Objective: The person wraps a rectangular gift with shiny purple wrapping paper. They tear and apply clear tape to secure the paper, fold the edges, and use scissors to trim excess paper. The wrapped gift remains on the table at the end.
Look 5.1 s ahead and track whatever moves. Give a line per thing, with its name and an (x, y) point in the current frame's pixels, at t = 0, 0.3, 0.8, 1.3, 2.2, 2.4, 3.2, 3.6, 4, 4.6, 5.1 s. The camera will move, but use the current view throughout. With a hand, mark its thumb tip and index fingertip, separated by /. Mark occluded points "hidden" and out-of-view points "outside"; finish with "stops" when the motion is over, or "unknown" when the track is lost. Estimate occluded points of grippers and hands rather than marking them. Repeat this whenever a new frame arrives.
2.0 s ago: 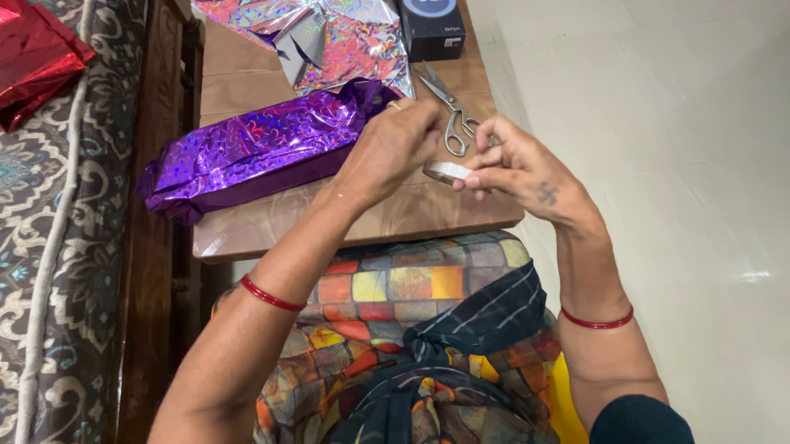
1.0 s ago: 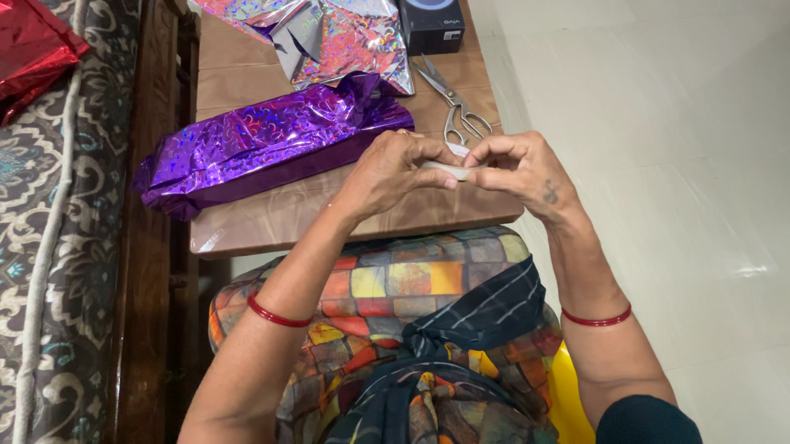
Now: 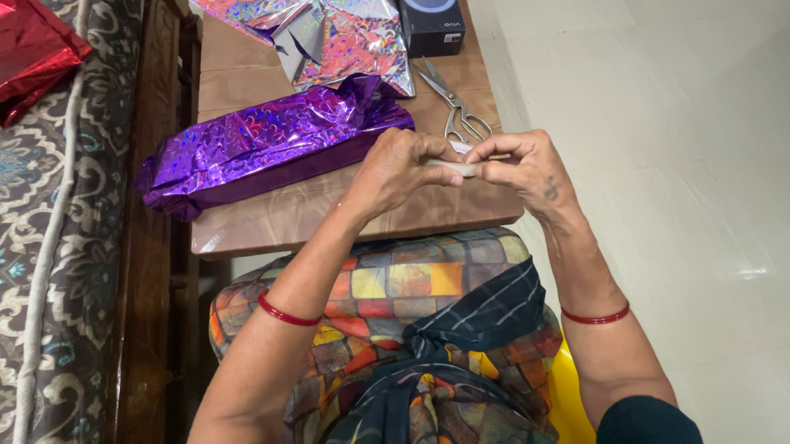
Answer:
right hand: (484, 169)/(472, 162) (478, 172)/(473, 163) (479, 171)/(468, 161) (476, 167)/(471, 162) (473, 164)/(463, 156) (471, 164)/(464, 157) (469, 162)/(464, 155) (488, 158)/(468, 148) (480, 166)/(470, 159) (476, 170)/(472, 163) (485, 169)/(470, 161)

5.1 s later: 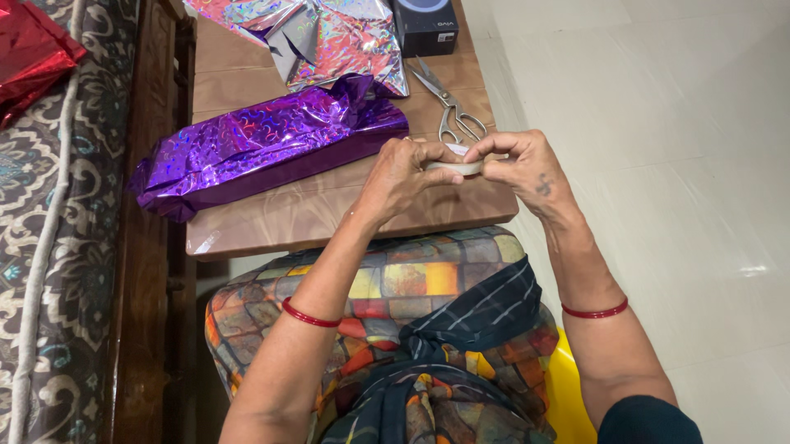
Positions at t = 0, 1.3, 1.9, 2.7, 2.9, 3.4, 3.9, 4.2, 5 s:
roll of clear tape: (453, 163) (455, 163) (454, 163) (454, 161) (454, 161) (445, 145) (447, 139) (448, 144) (467, 143)
left hand: (460, 179)/(459, 160) (463, 181)/(462, 160) (462, 179)/(463, 160) (461, 177)/(460, 159) (464, 177)/(461, 160) (449, 159)/(448, 144) (457, 163)/(452, 147) (455, 166)/(452, 150) (441, 161)/(450, 151)
right hand: (484, 168)/(469, 161) (485, 172)/(474, 166) (485, 167)/(471, 160) (484, 166)/(472, 159) (483, 170)/(472, 161) (488, 138)/(486, 125) (469, 141)/(472, 135) (472, 151)/(478, 147) (488, 143)/(479, 113)

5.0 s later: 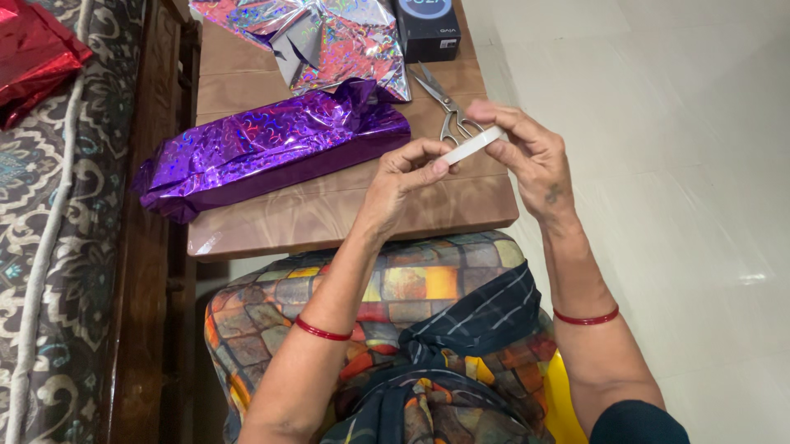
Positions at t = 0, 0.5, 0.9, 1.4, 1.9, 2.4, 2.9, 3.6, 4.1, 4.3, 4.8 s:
roll of clear tape: (470, 147) (469, 158) (470, 159) (466, 163) (473, 150) (476, 138) (480, 145) (482, 134) (474, 146) (472, 141) (476, 132)
left hand: (444, 164)/(453, 154) (443, 158)/(442, 175) (447, 158)/(467, 170) (447, 156)/(459, 174) (442, 155)/(465, 158) (447, 163)/(479, 136) (448, 154)/(473, 155) (445, 153)/(479, 141) (445, 152)/(476, 157) (435, 155)/(470, 152) (439, 155)/(478, 137)
right hand: (491, 146)/(483, 117) (479, 159)/(473, 143) (478, 157)/(468, 145) (474, 164)/(466, 149) (489, 148)/(480, 135) (515, 120)/(498, 119) (503, 133)/(497, 123) (534, 116)/(515, 118) (494, 137)/(482, 128) (521, 122)/(501, 117) (528, 111)/(506, 124)

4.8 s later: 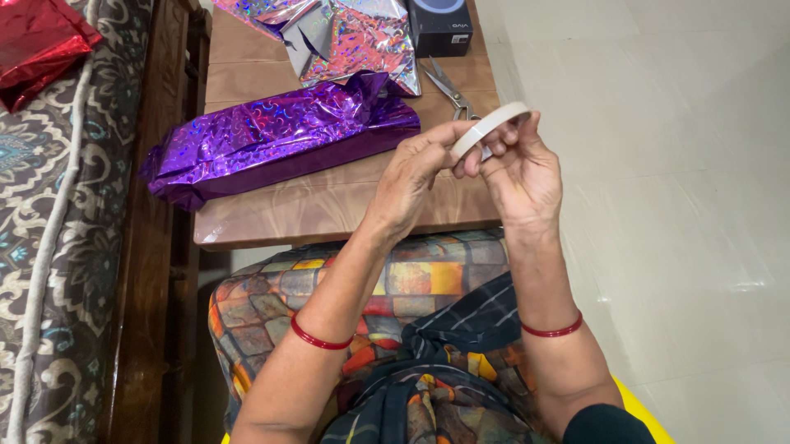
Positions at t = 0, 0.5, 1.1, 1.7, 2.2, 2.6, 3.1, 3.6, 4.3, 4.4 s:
roll of clear tape: (489, 132) (479, 152) (472, 156) (473, 160) (471, 160) (471, 160) (471, 161) (476, 157) stops
left hand: (452, 154)/(491, 138) (458, 154)/(476, 156) (452, 163)/(462, 149) (469, 176)/(474, 157) (462, 171)/(465, 151) (461, 170)/(464, 150) (471, 173)/(473, 150) (479, 173)/(476, 151) stops
right hand: (543, 113)/(519, 126) (513, 147)/(494, 141) (514, 153)/(491, 151) (502, 160)/(488, 160) (510, 167)/(491, 159) (507, 167)/(486, 155) (502, 166)/(485, 159) (501, 164)/(495, 159) stops

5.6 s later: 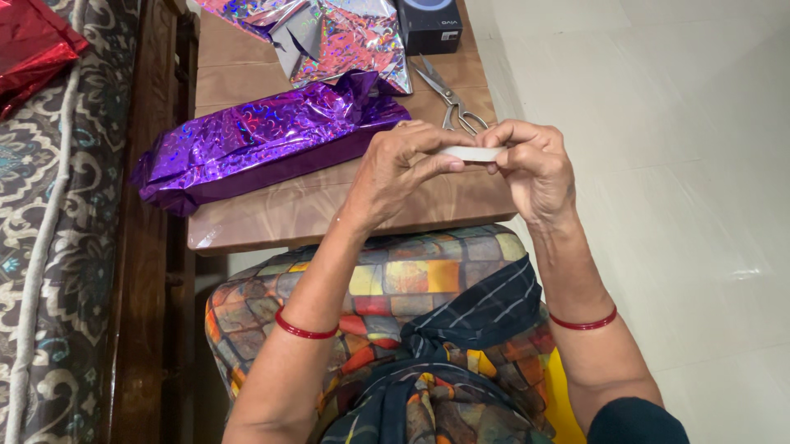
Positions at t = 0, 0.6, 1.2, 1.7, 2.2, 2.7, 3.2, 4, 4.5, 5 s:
right hand: (507, 158)/(489, 149) (487, 153)/(476, 152) (496, 145)/(470, 144) (486, 142)/(469, 143) (485, 142)/(469, 143) (486, 142)/(468, 139) (495, 137)/(471, 137) (488, 145)/(471, 144) (489, 145)/(472, 144) (482, 145)/(471, 143)

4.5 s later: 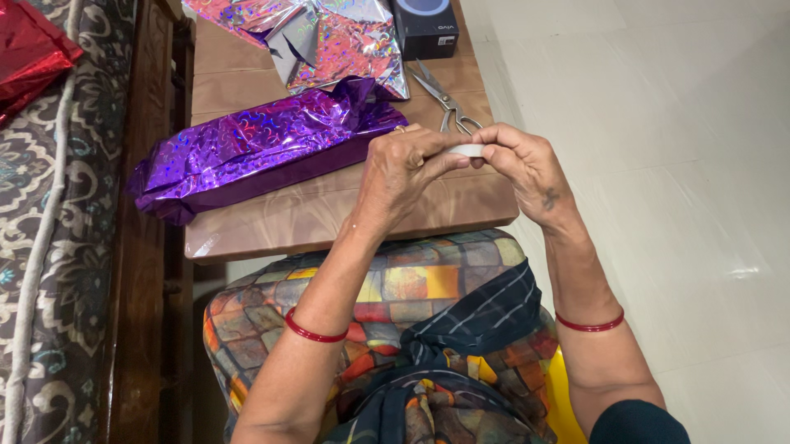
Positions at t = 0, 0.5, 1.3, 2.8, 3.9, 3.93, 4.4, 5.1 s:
roll of clear tape: (464, 150) (462, 150) (462, 151) (444, 139) (450, 143) (450, 143) (455, 166) (452, 160)
left hand: (469, 161)/(468, 141) (465, 161)/(464, 138) (463, 162)/(464, 137) (459, 158)/(457, 129) (455, 160)/(454, 135) (456, 161)/(455, 136) (457, 176)/(464, 158) (454, 158)/(460, 146)
right hand: (487, 147)/(470, 146) (480, 147)/(469, 145) (483, 148)/(468, 146) (475, 139)/(476, 129) (486, 138)/(482, 121) (485, 144)/(478, 123) (473, 176)/(465, 168) (473, 161)/(460, 174)

